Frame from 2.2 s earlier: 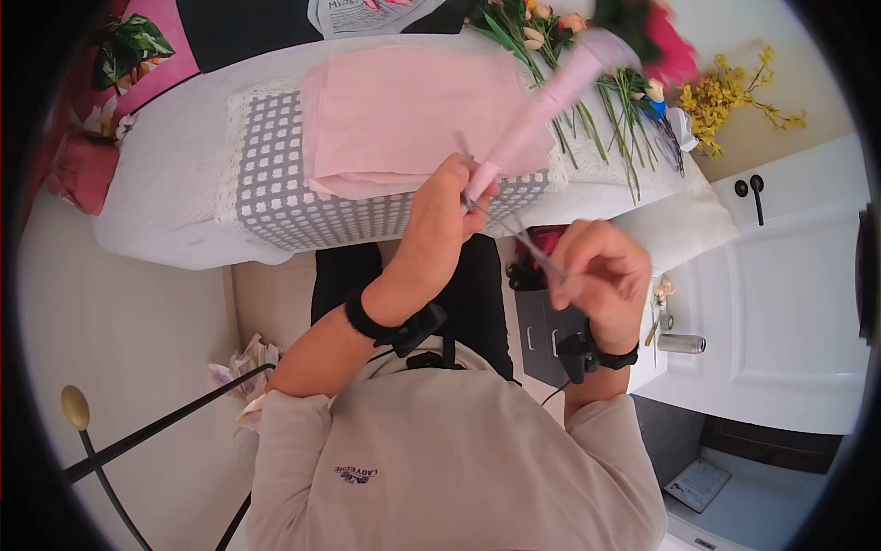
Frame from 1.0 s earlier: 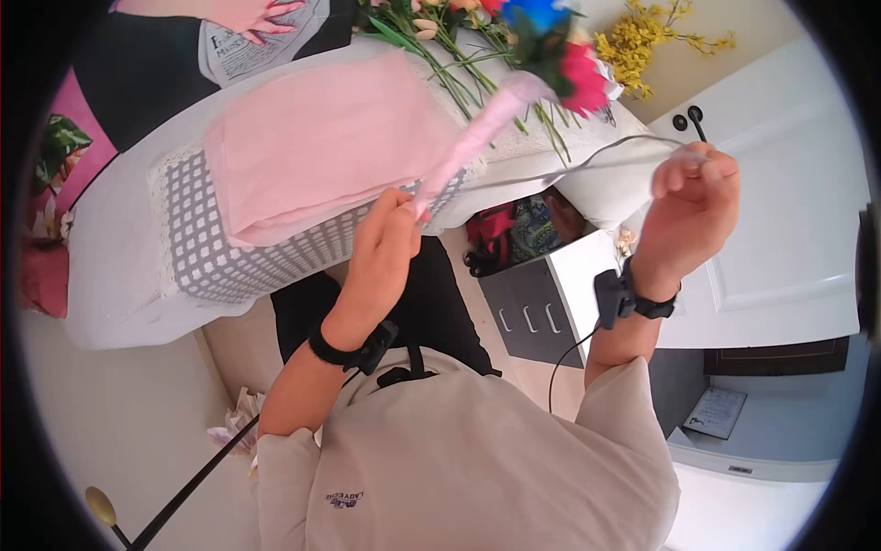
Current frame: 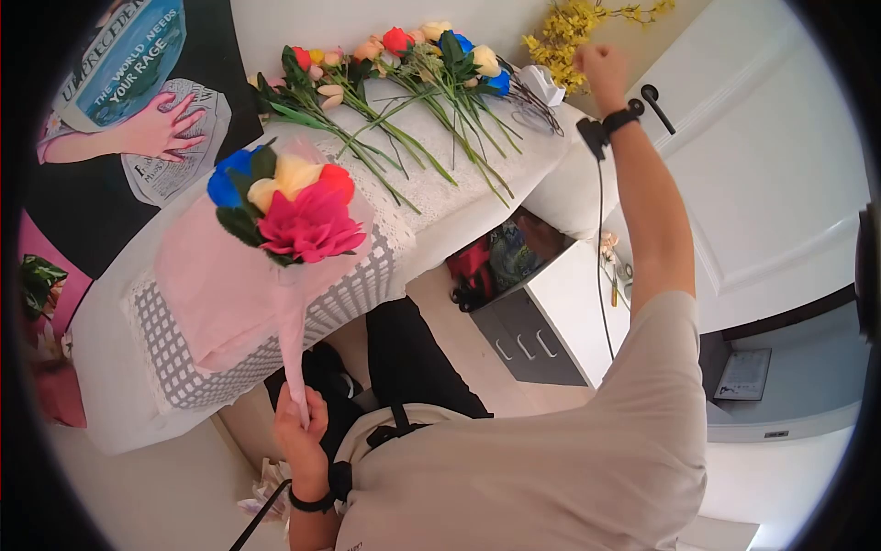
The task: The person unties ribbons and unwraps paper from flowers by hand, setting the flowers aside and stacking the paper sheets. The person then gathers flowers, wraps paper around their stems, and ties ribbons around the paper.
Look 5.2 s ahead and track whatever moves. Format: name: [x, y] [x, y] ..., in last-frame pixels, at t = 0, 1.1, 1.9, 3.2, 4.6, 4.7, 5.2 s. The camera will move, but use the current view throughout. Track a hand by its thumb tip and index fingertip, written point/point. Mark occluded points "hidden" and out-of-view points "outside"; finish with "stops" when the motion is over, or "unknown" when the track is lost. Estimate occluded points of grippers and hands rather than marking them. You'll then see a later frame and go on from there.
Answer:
bunch of magenta, red, blue and cream flowers: [284, 227] [328, 164] [391, 173] [256, 176] [212, 195] [235, 187] [163, 217]
pink wrapping paper sheet: [290, 331] [311, 293] [347, 315] [307, 332] [287, 321] [295, 322] [274, 334]
left hand: [287, 394]/[310, 400] [312, 371]/[300, 370] [336, 379]/[318, 370] [314, 379]/[307, 368] [292, 367]/[276, 346] [298, 366]/[280, 351] [267, 373]/[252, 355]
right hand: [581, 46]/[578, 60] [320, 322]/[311, 306] [330, 294]/[335, 289] [318, 363]/[313, 359] [307, 383]/[299, 344] [307, 388]/[303, 350] [323, 374]/[321, 367]

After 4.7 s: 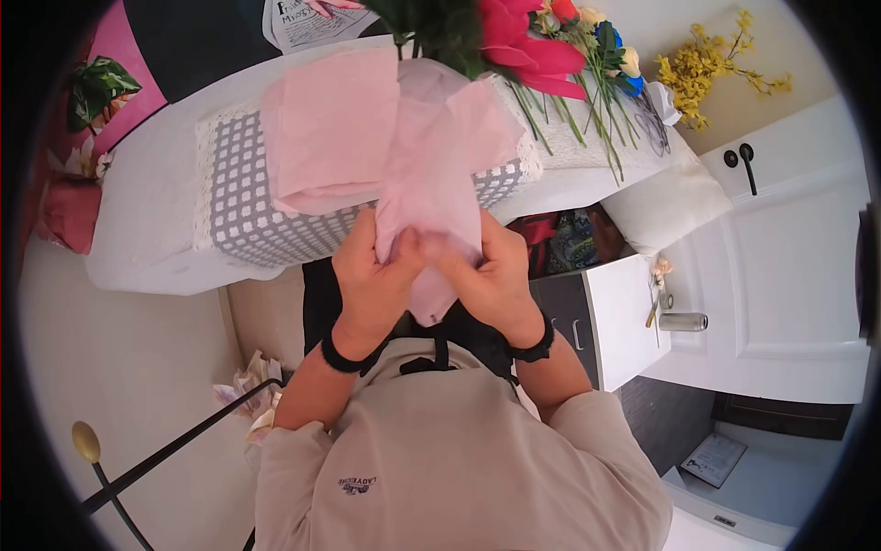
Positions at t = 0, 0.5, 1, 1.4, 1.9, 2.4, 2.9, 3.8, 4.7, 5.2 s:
bunch of magenta, red, blue and cream flowers: [443, 39] [348, 27] [240, 107] [246, 161] [250, 157] [196, 226] [203, 218] [137, 150] [230, 71] [305, 97]
pink wrapping paper sheet: [435, 186] [410, 189] [401, 230] [416, 217] [385, 216] [367, 225] [371, 207] [261, 159] [331, 109] [379, 116]
left hand: [408, 235]/[397, 212] [369, 230]/[364, 204] [369, 232]/[348, 186] [376, 252]/[372, 211] [345, 248]/[339, 207] [296, 266]/[286, 257] [283, 248]/[284, 234] [177, 186]/[177, 184] [239, 119]/[254, 143] [304, 149]/[307, 178]
right hand: [423, 254]/[434, 215] [447, 246]/[448, 237] [514, 250]/[513, 239] [547, 235]/[539, 225] [540, 237]/[527, 224] [523, 221]/[513, 209] [520, 201]/[509, 180] [473, 98]/[462, 81] [453, 74]/[461, 83] [470, 92]/[490, 75]

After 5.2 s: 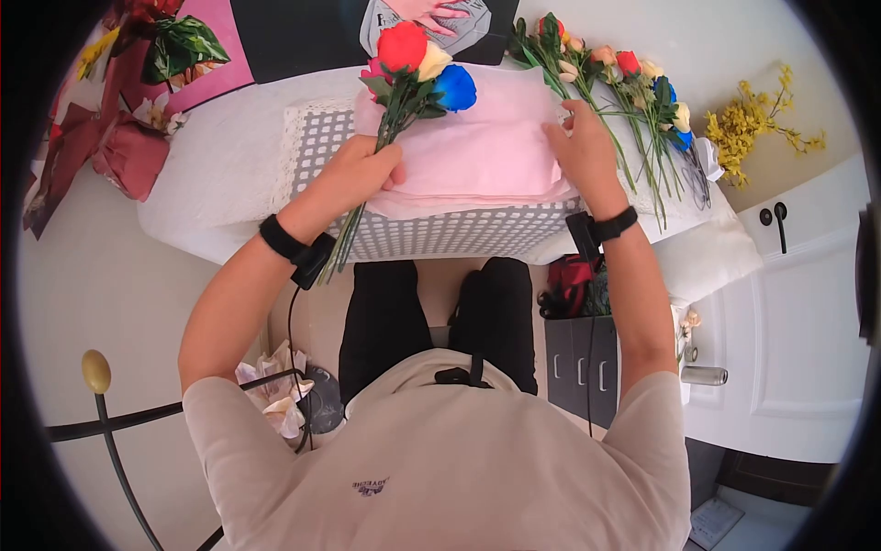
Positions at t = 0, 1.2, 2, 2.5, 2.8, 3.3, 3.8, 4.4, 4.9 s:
bunch of magenta, red, blue and cream flowers: [399, 107] [382, 65] [303, 52] [226, 105] stops
left hand: [397, 153]/[392, 180] [375, 125]/[362, 161] [308, 87]/[296, 108] [234, 118]/[208, 123] [198, 69]/[182, 80] [759, 49]/outside unknown
right hand: [544, 130]/[562, 118] [495, 159]/[512, 139] [496, 122]/[503, 91] unknown

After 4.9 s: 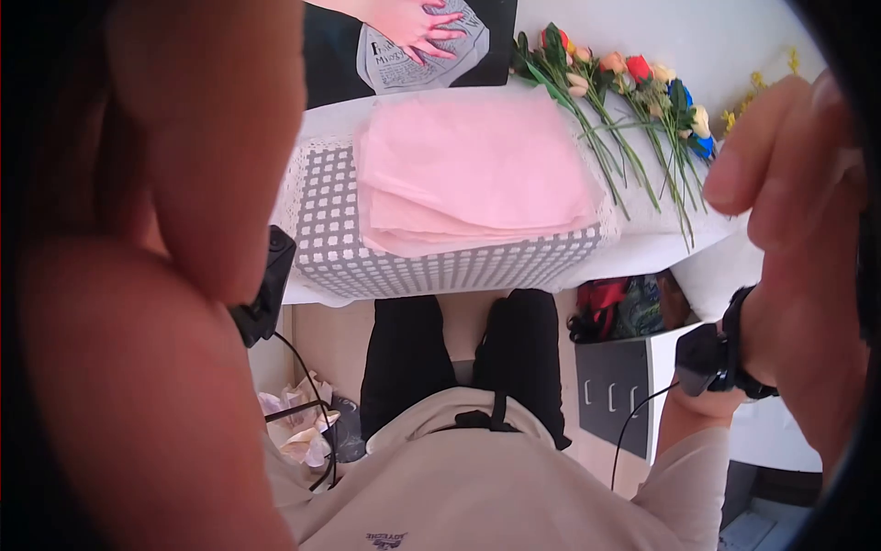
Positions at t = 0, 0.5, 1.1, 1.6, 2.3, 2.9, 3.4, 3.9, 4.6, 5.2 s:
pink wrapping paper sheet: [475, 163] [475, 163] [475, 163] [475, 163] [475, 163] [475, 163] [475, 163] [475, 163] [453, 168] [475, 149]
bunch of red, blue and peach roses with pale green sprigs: [651, 107] [651, 107] [651, 107] [651, 107] [662, 110] [685, 83] [695, 60] [712, 63] [375, 60] [344, 175]
right hand: [830, 352]/[772, 173] [819, 381]/[772, 257] [651, 192]/[651, 190] [672, 150]/[671, 155] [670, 152]/[675, 161] [690, 131]/[698, 145] [695, 108]/[702, 123] [712, 144]/[713, 166] [439, 131]/[462, 148] [436, 199]/[449, 200]

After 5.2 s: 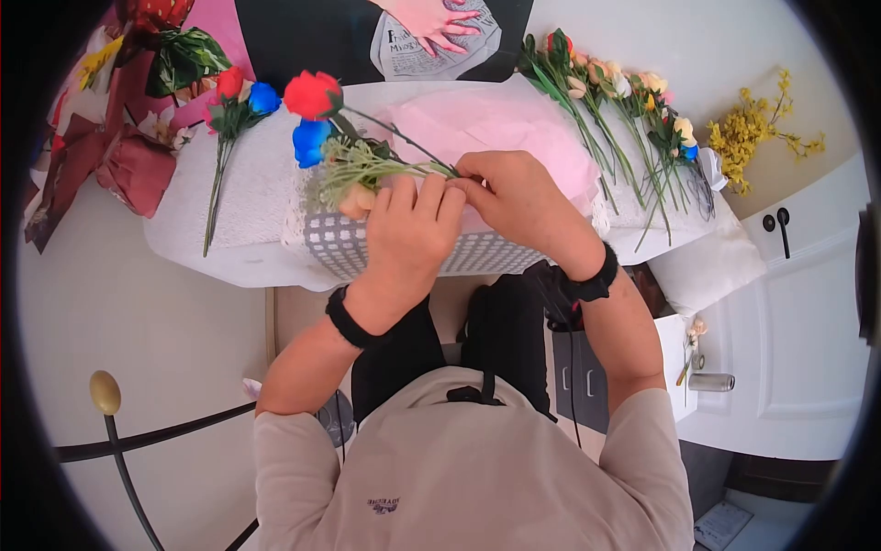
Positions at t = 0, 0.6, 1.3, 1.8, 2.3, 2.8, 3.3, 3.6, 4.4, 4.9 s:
pink wrapping paper sheet: [482, 141] [498, 145] [496, 151] [501, 149] [505, 147] [499, 144] [496, 137] [502, 137] [501, 157] [491, 158]
bunch of red, blue and peach roses with pale green sprigs: [369, 156] [370, 160] [369, 167] [376, 162] [376, 159] [369, 154] [359, 141] [356, 137] [378, 72] [357, 98]
left hand: [443, 212]/[449, 202] [452, 222]/[463, 195] [461, 195]/[455, 182] [452, 207]/[467, 185] [456, 197]/[473, 178] [466, 195]/[466, 167] [464, 187]/[473, 159] [469, 191]/[476, 159] [480, 167]/[494, 149] [483, 171]/[495, 155]
right hand: [459, 184]/[469, 186] [471, 202]/[471, 201] [484, 214]/[486, 202] [486, 206]/[490, 190] [492, 202]/[493, 195] [496, 197]/[501, 184] [497, 191]/[501, 174] [497, 189]/[499, 172] [513, 184]/[512, 175] [514, 190]/[520, 172]

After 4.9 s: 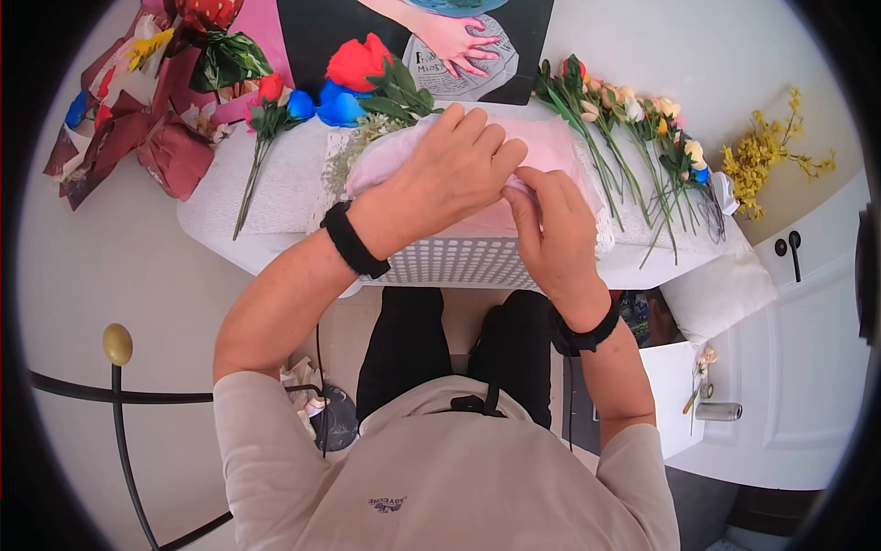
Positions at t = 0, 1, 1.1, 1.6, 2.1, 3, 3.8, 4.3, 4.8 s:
pink wrapping paper sheet: [502, 172] [474, 156] [473, 155] [500, 195] [496, 186] [509, 181] [484, 184] [487, 201] [512, 216]
bunch of red, blue and peach roses with pale green sprigs: [383, 107] [394, 81] [399, 80] [417, 62] [415, 71] [414, 74] [358, 90] [366, 106] [412, 100]
left hand: [489, 177]/[498, 162] [494, 173]/[494, 161] [497, 172]/[500, 160] [513, 189]/[513, 168] [516, 191]/[514, 171] [538, 191]/[523, 182] [502, 141]/[486, 135] [507, 156]/[481, 155] [521, 182]/[514, 169]
right hand: [513, 193]/[518, 176] [514, 192]/[516, 173] [517, 193]/[520, 172] [528, 202]/[506, 195] [533, 209]/[523, 197] [549, 216]/[525, 214] [531, 211]/[545, 209] [525, 218]/[540, 182] [529, 217]/[530, 212]

